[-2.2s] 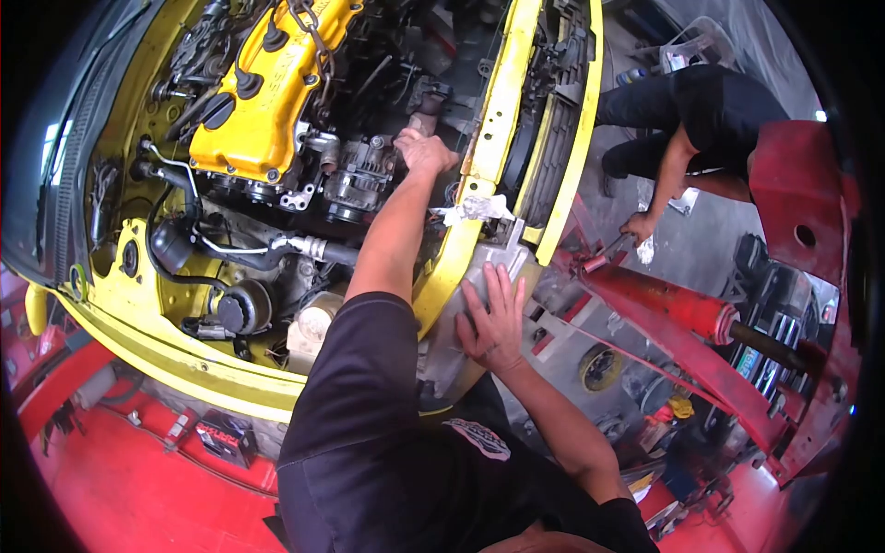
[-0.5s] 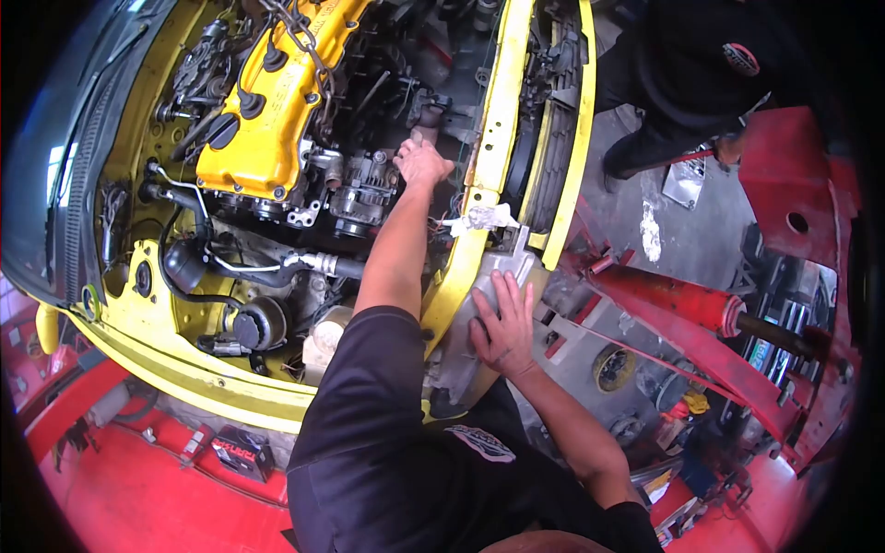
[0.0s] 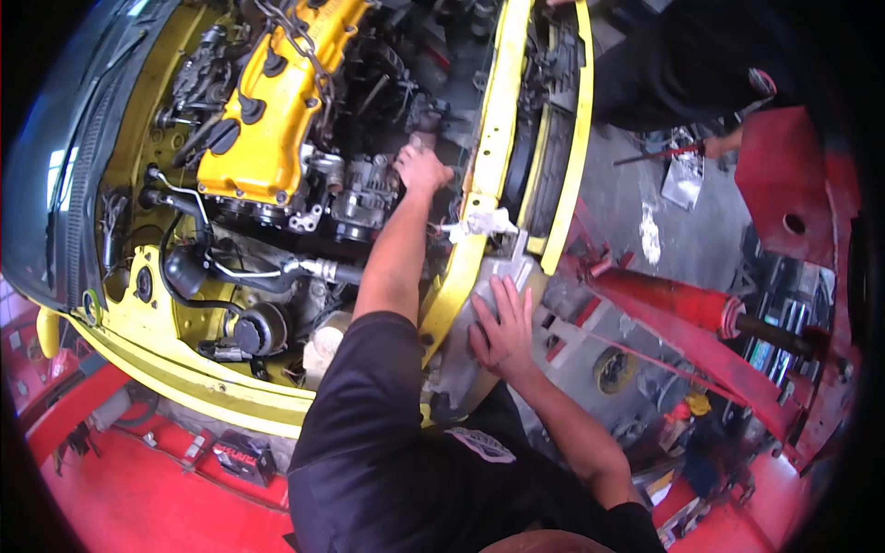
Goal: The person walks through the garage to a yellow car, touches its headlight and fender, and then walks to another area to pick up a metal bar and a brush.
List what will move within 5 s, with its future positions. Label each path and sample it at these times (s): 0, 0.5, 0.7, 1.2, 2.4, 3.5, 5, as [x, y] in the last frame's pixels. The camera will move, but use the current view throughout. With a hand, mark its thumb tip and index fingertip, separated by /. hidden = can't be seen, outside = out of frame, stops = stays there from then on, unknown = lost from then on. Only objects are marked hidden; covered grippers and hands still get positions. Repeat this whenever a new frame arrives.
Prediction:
left hand: [446, 167]/[422, 149] [446, 169]/[424, 151] [447, 169]/[424, 150] [448, 171]/[424, 151] [443, 171]/[424, 154] [444, 172]/[424, 150] [453, 202]/[447, 186]

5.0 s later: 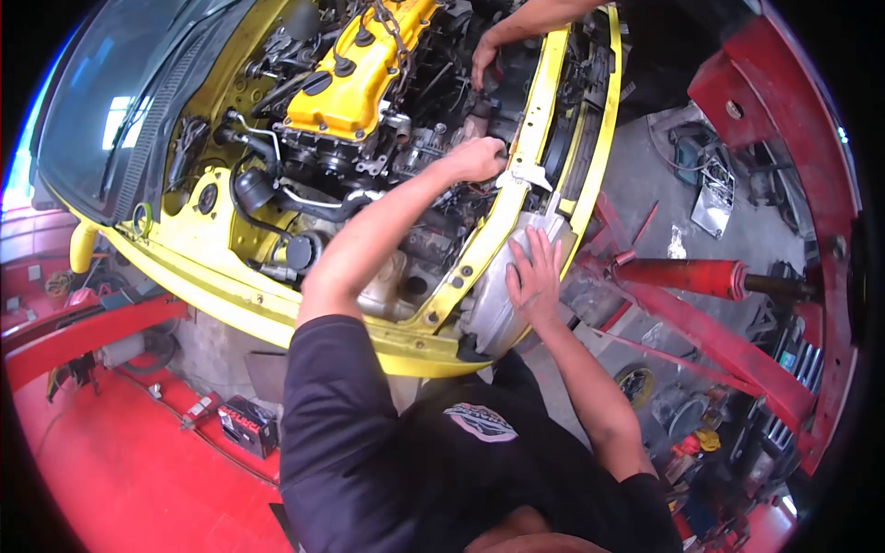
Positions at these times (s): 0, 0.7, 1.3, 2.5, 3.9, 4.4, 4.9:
left hand: [500, 157]/[496, 147] [262, 276]/[232, 255] [262, 275]/[243, 257] [608, 360]/[618, 321] [352, 310]/[325, 288] [343, 300]/[319, 281] [339, 306]/[323, 292]
right hand: [514, 265]/[516, 238] [511, 272]/[514, 246] [539, 284]/[545, 258] [599, 407]/[581, 374] [595, 395]/[597, 386] [588, 432]/[588, 423] [596, 523]/[595, 512]

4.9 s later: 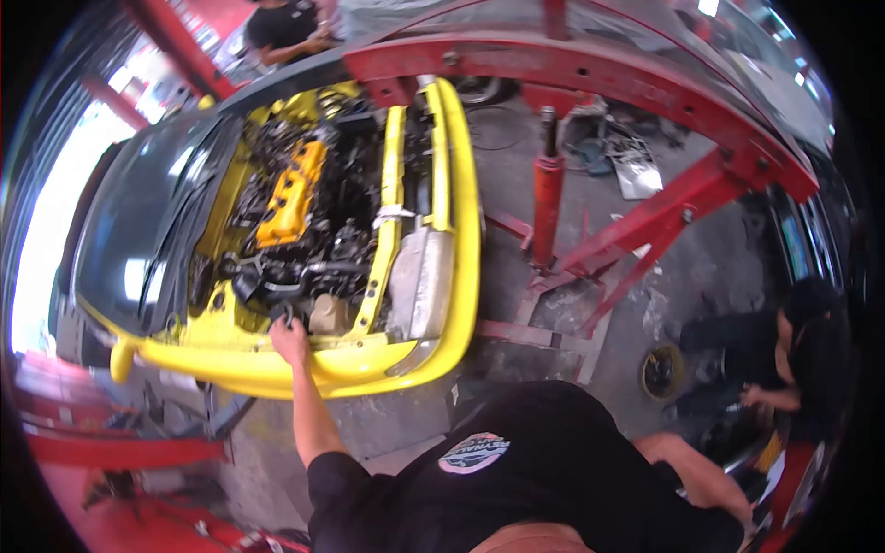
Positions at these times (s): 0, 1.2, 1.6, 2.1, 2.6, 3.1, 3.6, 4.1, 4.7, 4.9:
left hand: [293, 316]/[285, 313] [292, 318]/[288, 320] [292, 319]/[288, 321] [293, 318]/[289, 319] [299, 317]/[295, 320] [308, 321]/[303, 322] [308, 321]/[302, 322] [304, 314]/[298, 313] [282, 324]/[278, 321] [274, 354]/[266, 345]
right hand: [627, 467]/[622, 458] [606, 435]/[599, 427] [602, 435]/[596, 428] [599, 443]/[594, 436] [603, 463]/[581, 451] [604, 472]/[594, 469] [602, 478]/[589, 474] [602, 464]/[574, 451] [524, 420]/[516, 413] [508, 416]/[502, 411]

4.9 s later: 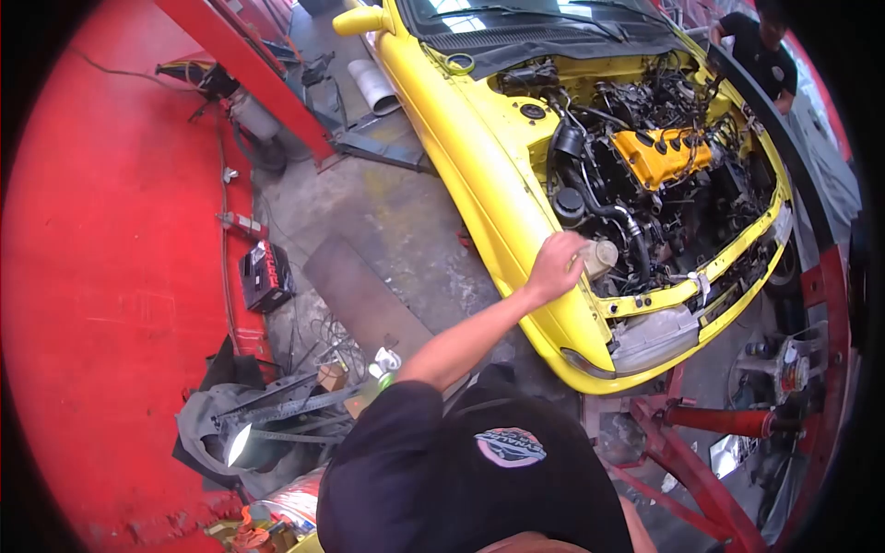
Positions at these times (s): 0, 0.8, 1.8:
left hand: [581, 254]/[586, 241] [409, 353]/[410, 351] [313, 207]/[317, 210]
right hand: [591, 495]/[585, 481] [550, 410]/[546, 403] [349, 85]/[352, 88]

